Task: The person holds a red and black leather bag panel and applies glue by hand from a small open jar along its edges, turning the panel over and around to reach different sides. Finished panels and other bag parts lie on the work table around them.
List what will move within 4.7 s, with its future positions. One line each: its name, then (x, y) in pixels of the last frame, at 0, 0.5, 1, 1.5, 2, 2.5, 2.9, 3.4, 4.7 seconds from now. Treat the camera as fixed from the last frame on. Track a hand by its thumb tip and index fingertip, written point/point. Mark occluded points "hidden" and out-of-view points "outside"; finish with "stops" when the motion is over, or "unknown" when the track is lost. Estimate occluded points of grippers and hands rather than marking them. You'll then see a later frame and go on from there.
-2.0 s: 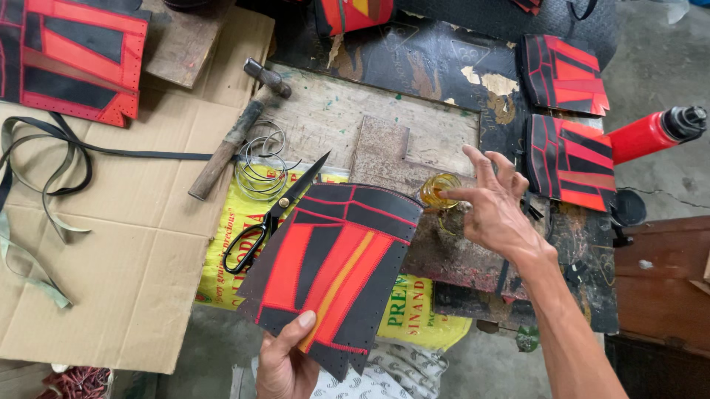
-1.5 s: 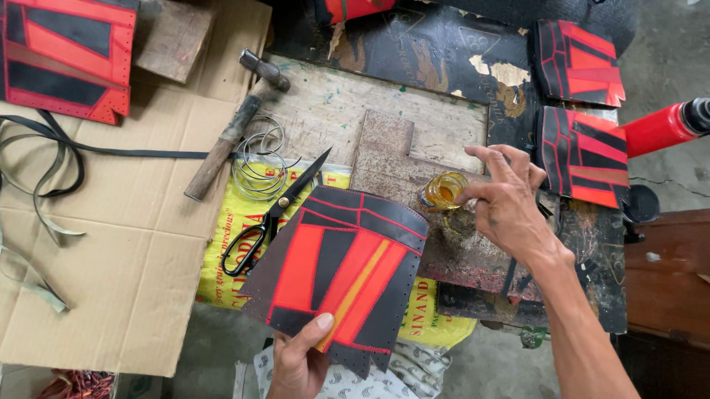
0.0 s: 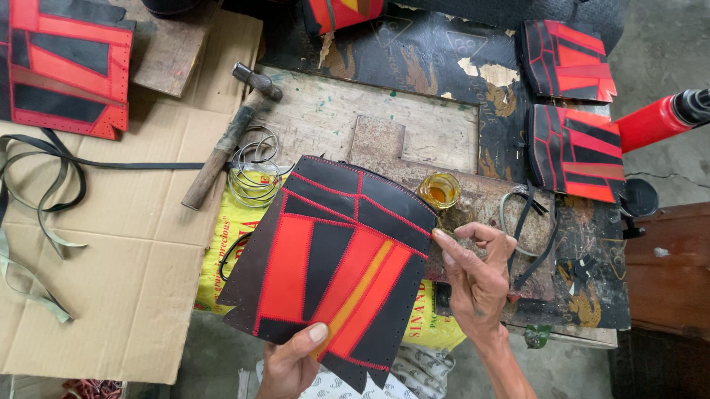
red and black leather bag panel with yellow stripe: (330, 269) (329, 267) (329, 266) (325, 253) (317, 248) (333, 234) (338, 232) (338, 232) (340, 224)
left hand: (314, 330)/(305, 283) (315, 330)/(307, 282) (316, 327)/(310, 284) (315, 315)/(302, 274) (314, 313)/(297, 267) (327, 294)/(311, 253) (329, 297)/(317, 254) (329, 299)/(316, 258) (335, 285)/(324, 245)
right hand: (444, 252)/(439, 232) (445, 261)/(436, 244) (441, 275)/(429, 262) (487, 222)/(464, 202) (481, 207)/(447, 196) (479, 215)/(454, 209) (447, 249)/(434, 222) (441, 256)/(430, 235) (441, 286)/(422, 269)

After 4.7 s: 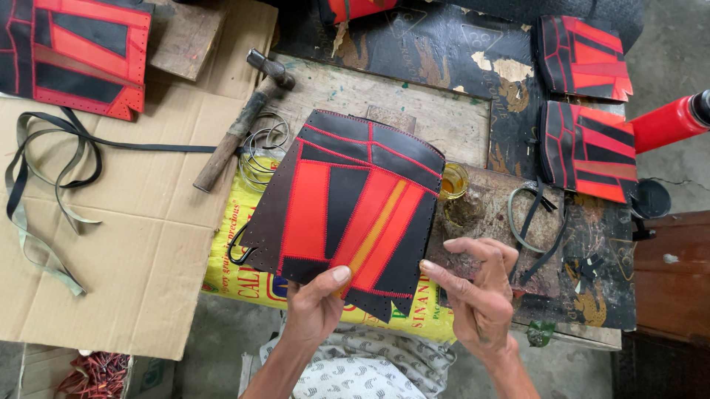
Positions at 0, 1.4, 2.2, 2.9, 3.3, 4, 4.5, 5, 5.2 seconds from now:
red and black leather bag panel with yellow stripe: (347, 213) (337, 193) (344, 191) (344, 190) (349, 165) (379, 166) (357, 248) (348, 237) (354, 226)
left hand: (340, 273)/(331, 234) (338, 244)/(317, 211) (342, 244)/(325, 211) (344, 236)/(327, 207) (358, 217)/(333, 181) (369, 273)/(367, 208) (355, 224)/(366, 203) (362, 212)/(369, 194) (371, 204)/(378, 186)
right hand: (446, 278)/(428, 259) (489, 204)/(468, 197) (447, 251)/(429, 228) (452, 276)/(431, 268) (441, 255)/(467, 208) (445, 175)/(480, 93) (536, 186)/(586, 104) (478, 217)/(445, 194) (491, 209)/(461, 198)

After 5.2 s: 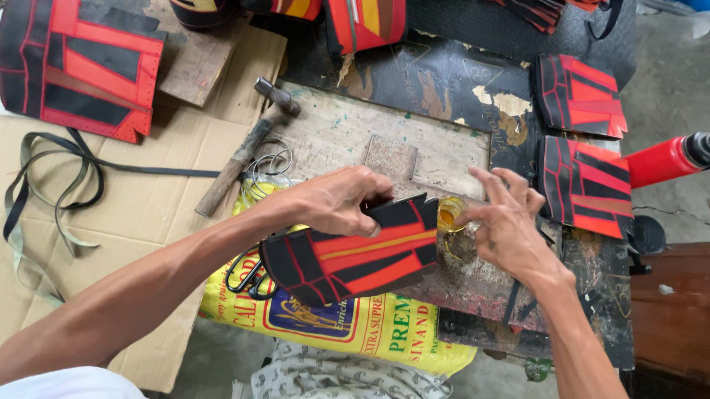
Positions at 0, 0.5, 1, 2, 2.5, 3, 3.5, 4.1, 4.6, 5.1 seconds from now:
left hand: (372, 231)/(379, 213) (379, 223)/(394, 202) (389, 231)/(397, 219) (390, 230)/(397, 215) (389, 230)/(398, 215) (386, 229)/(391, 214) (386, 228)/(393, 211) stops
right hand: (489, 238)/(460, 226) (482, 227)/(460, 227) (476, 242)/(463, 214) (455, 250)/(455, 209) (455, 248)/(452, 208) (479, 255)/(467, 215) (456, 251)/(437, 218) (469, 243)/(446, 212) (450, 246)/(446, 199) (447, 271)/(432, 214)

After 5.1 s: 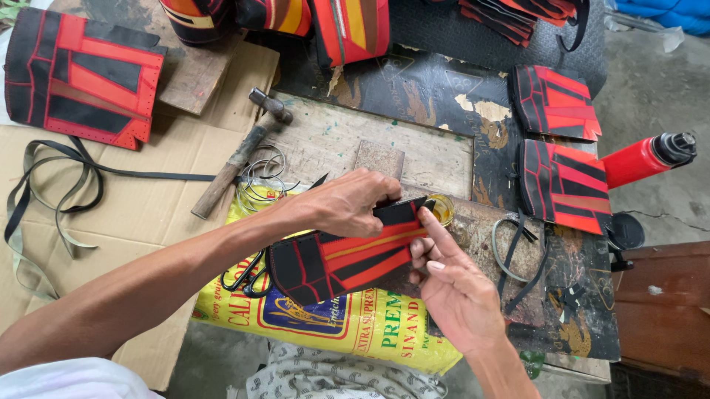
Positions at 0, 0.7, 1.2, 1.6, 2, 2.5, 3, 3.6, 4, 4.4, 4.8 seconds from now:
red and black leather bag panel with yellow stripe: (348, 255) (340, 273) (348, 298) (353, 298) (354, 297) stops
left hand: (375, 224)/(384, 209) (364, 239)/(384, 232) (378, 260)/(402, 254) (381, 266)/(410, 259) (383, 266)/(410, 258) (381, 265)/(408, 260) (379, 266)/(405, 259) stops
right hand: (436, 267)/(420, 215) (467, 231)/(444, 224) (472, 261)/(452, 232) (464, 267)/(447, 235) (458, 268)/(443, 242) (454, 282)/(436, 256) (459, 280)/(440, 251) (458, 278)/(443, 253) (466, 269)/(453, 244) (464, 275)/(451, 251) (468, 274)/(455, 247)

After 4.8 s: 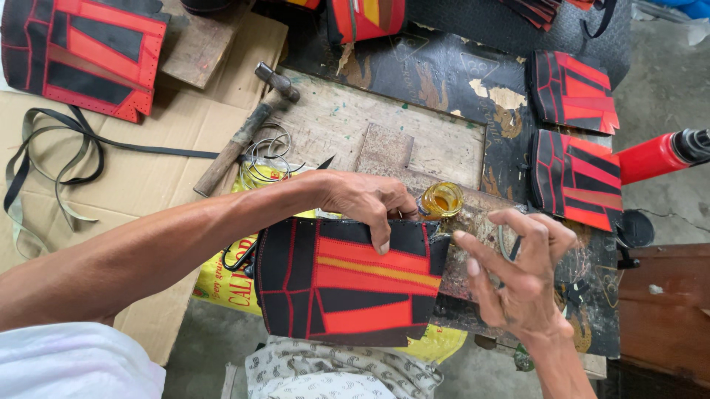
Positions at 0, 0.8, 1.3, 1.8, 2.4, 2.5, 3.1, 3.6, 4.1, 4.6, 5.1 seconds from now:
red and black leather bag panel with yellow stripe: (351, 278) (350, 277) (352, 278) (357, 271) (431, 194) (455, 172) (377, 172) (346, 200) (347, 207) (358, 211) (360, 210)
left hand: (380, 252)/(405, 247) (382, 255)/(407, 250) (379, 254)/(406, 250) (379, 245)/(404, 239) (328, 211)/(293, 128) (310, 236)/(302, 197) (367, 241)/(355, 202) (331, 251)/(326, 215) (336, 253)/(333, 219) (340, 253)/(352, 249) (343, 249)/(356, 244)
right hand: (472, 264)/(461, 236) (463, 264)/(446, 235) (469, 256)/(453, 235) (530, 235)/(555, 190) (486, 223)/(573, 153) (513, 224)/(602, 161) (476, 198)/(514, 142) (469, 229)/(434, 204) (473, 223)/(449, 215) (431, 204)/(451, 173) (439, 213)/(444, 189)

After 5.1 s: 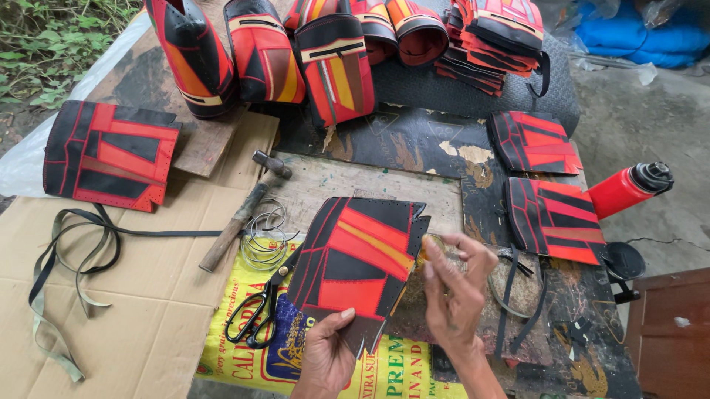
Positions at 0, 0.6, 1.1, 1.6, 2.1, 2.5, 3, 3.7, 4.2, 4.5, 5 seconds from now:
red and black leather bag panel with yellow stripe: (357, 269) (360, 270) (355, 268) (360, 270) (357, 262) (353, 254) (350, 261) (357, 254) (355, 248) (360, 248) (362, 242)
left hand: (345, 311)/(357, 304) (346, 313)/(354, 306) (340, 310)/(346, 306) (346, 313)/(362, 302) (344, 305)/(355, 297) (342, 303)/(353, 294) (338, 306)/(348, 291) (347, 297)/(358, 289) (346, 293)/(359, 285) (351, 292)/(365, 285) (356, 286)/(369, 274)
right hand: (428, 265)/(428, 242) (442, 252)/(439, 226) (435, 286)/(414, 266) (452, 252)/(443, 220) (434, 280)/(422, 255) (448, 282)/(427, 272) (458, 276)/(423, 256) (441, 268)/(432, 242) (419, 290)/(408, 262) (423, 273)/(421, 239) (431, 293)/(414, 266)

